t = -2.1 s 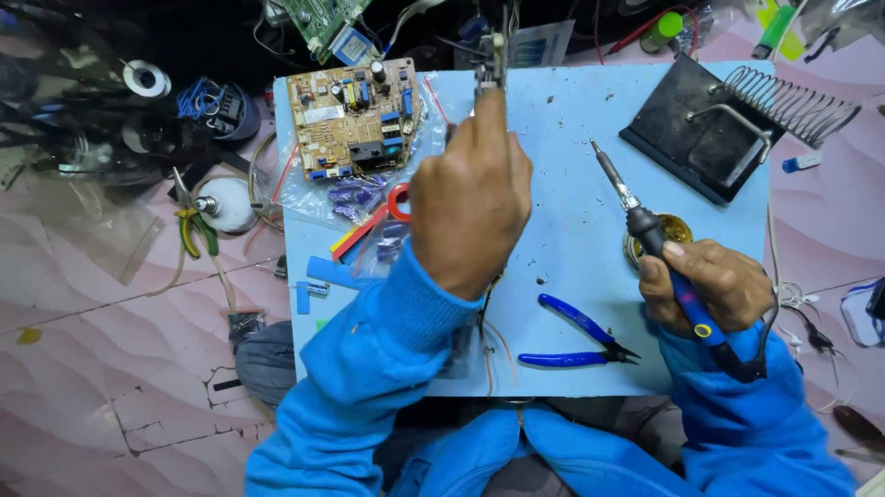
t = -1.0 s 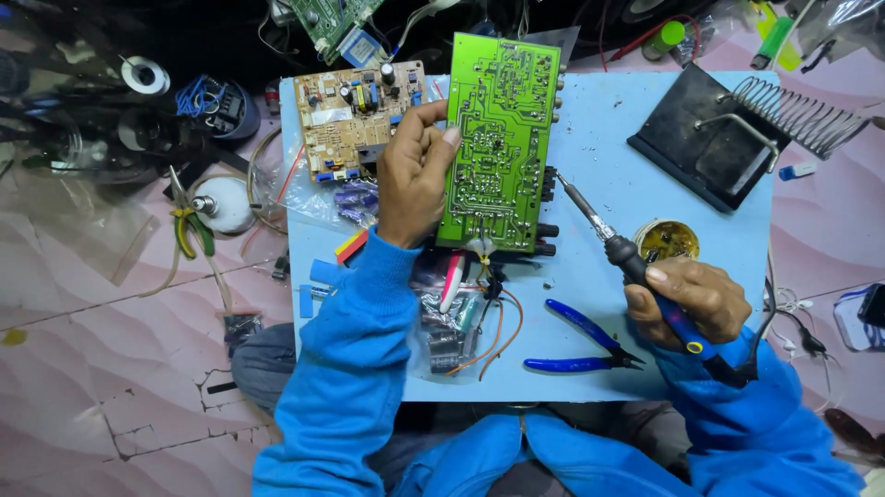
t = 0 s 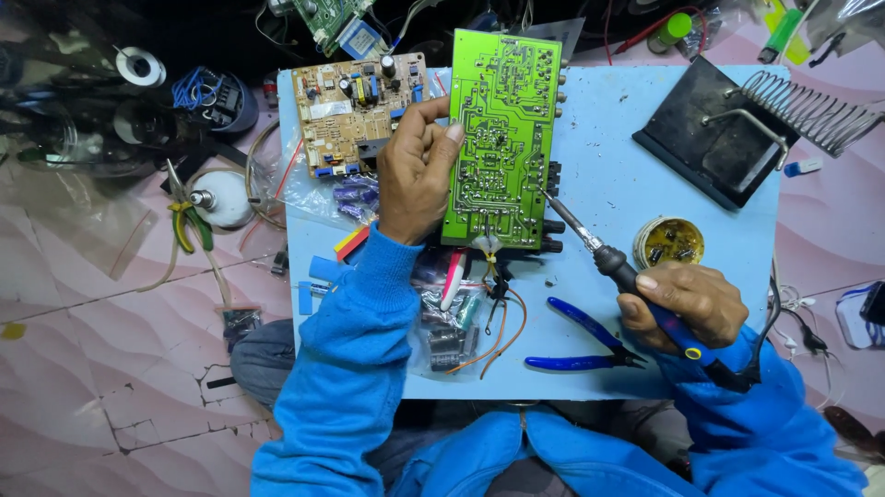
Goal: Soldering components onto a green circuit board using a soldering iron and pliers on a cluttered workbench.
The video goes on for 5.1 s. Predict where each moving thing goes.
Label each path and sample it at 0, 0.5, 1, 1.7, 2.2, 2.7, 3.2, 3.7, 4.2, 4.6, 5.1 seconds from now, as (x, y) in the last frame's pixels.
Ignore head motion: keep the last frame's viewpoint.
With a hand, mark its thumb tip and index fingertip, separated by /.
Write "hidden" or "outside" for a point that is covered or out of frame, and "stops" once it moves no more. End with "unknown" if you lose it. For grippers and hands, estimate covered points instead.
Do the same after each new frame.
blue and black soldering iron: (643, 293) (635, 291) (630, 289) (626, 287) (622, 290) (615, 294) stops
right hand: (618, 302)/(644, 283) (612, 293)/(637, 282) (607, 294)/(630, 277) (602, 294)/(621, 278) (603, 294)/(615, 280) (601, 295)/(598, 286) stops

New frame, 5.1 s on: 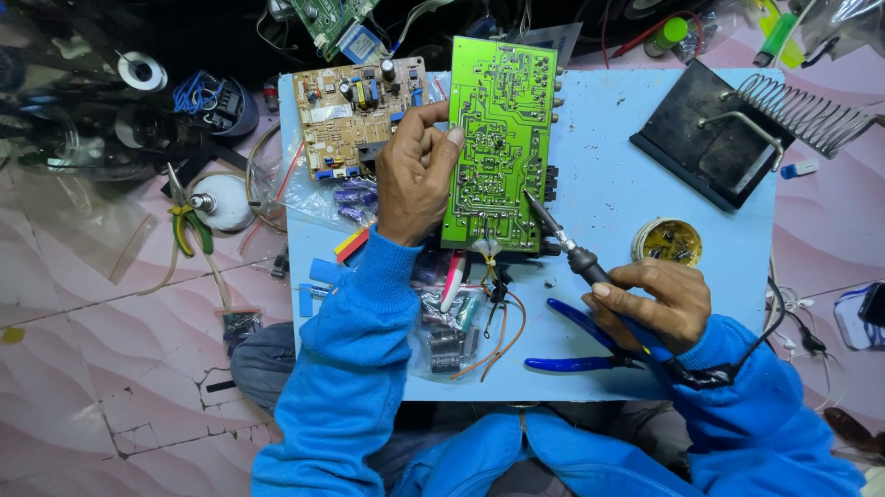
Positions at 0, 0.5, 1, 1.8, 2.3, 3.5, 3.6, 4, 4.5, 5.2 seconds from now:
blue and black soldering iron: (611, 294) (615, 292) (617, 293) (616, 292) (617, 292) (642, 278) (642, 276) (678, 257) (682, 238) (676, 236)
right hand: (598, 296)/(595, 288) (600, 296)/(604, 280) (603, 296)/(606, 281) (602, 295)/(603, 282) (602, 295)/(604, 280) (618, 276)/(648, 270) (619, 274)/(648, 268) (669, 264)/(690, 244) (700, 235)/(704, 230) (689, 228)/(690, 226)

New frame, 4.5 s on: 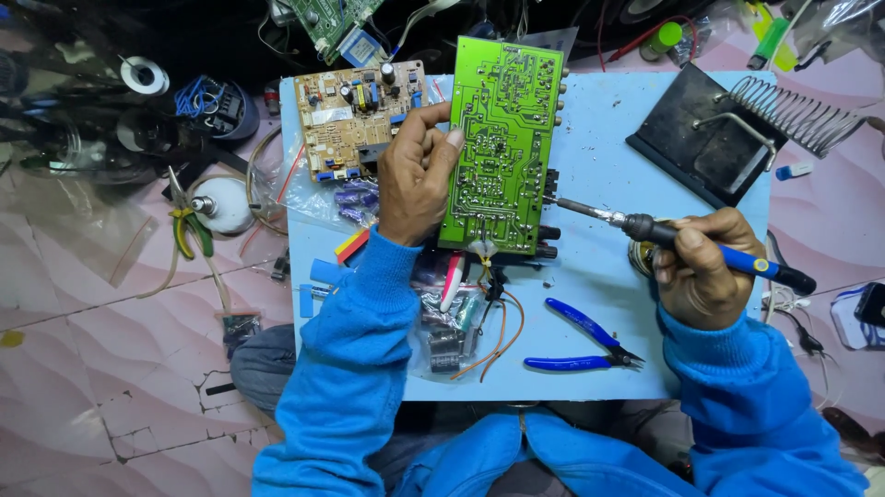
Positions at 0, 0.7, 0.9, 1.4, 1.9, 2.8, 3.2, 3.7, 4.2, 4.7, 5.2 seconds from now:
blue and black soldering iron: (678, 239) (673, 237) (672, 235) (685, 234) (692, 224) (686, 232) (687, 230) (689, 230) (675, 231) (669, 233) (676, 229)
right hand: (695, 236)/(699, 231) (685, 229)/(685, 227) (685, 228)/(685, 228) (700, 228)/(703, 222) (717, 214)/(703, 210) (706, 228)/(696, 217) (706, 225)/(696, 215) (711, 225)/(699, 214) (690, 230)/(681, 217) (684, 230)/(677, 219) (692, 224)/(683, 213)

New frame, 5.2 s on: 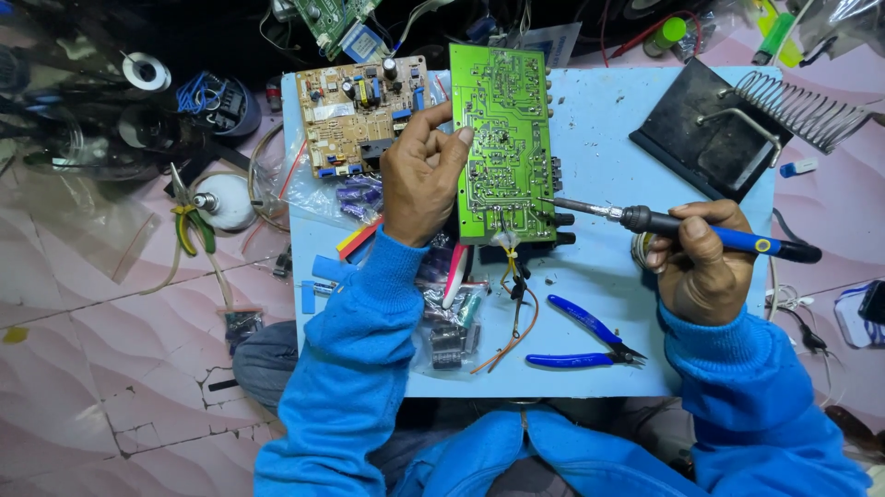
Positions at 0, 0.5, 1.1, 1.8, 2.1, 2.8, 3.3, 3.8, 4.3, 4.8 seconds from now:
green circuit board: (502, 145) (504, 145) (517, 142) (526, 145) (521, 146) (524, 148) (529, 151) stops
blue and black soldering iron: (679, 228) (677, 230) (686, 233) (693, 238) (703, 223) (715, 166) (695, 171) (679, 176) (672, 177) (671, 176)
left hand: (466, 135)/(460, 109) (468, 136)/(460, 109) (473, 139)/(469, 103) (476, 142)/(477, 107) (482, 143)/(474, 101) (479, 151)/(479, 103) (485, 153)/(486, 102) stops
right hand: (695, 223)/(686, 213) (692, 225)/(682, 215) (707, 228)/(696, 217) (716, 231)/(704, 222) (722, 219)/(713, 208) (744, 139)/(714, 157) (707, 147)/(686, 161) (688, 152)/(671, 166) (679, 152)/(669, 166) (677, 152)/(666, 165)

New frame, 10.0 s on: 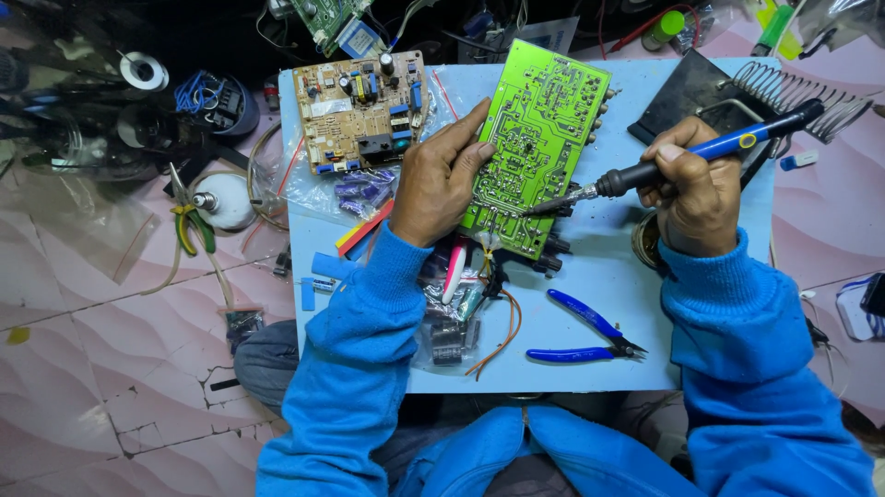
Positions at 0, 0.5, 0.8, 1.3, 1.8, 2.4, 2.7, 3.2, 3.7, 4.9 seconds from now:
blue and black soldering iron: (668, 166) (667, 166) (668, 165) (668, 165) (667, 165) (673, 164) (680, 159) (682, 158) (689, 139) (710, 127)
left hand: (484, 149)/(485, 99) (485, 149)/(484, 102) (487, 148)/(485, 100) (486, 148)/(486, 100) (485, 148)/(485, 101) (486, 148)/(484, 100) (485, 148)/(483, 99) (483, 148)/(479, 104) (475, 135)/(464, 130) (656, 296)/(651, 273)
right hand: (672, 150)/(657, 156) (671, 151)/(658, 156) (672, 149)/(658, 155) (674, 149)/(658, 155) (672, 150)/(657, 155) (681, 145)/(662, 152) (688, 141)/(668, 148) (695, 137)/(674, 145) (709, 120)/(684, 122) (742, 110)/(710, 108)

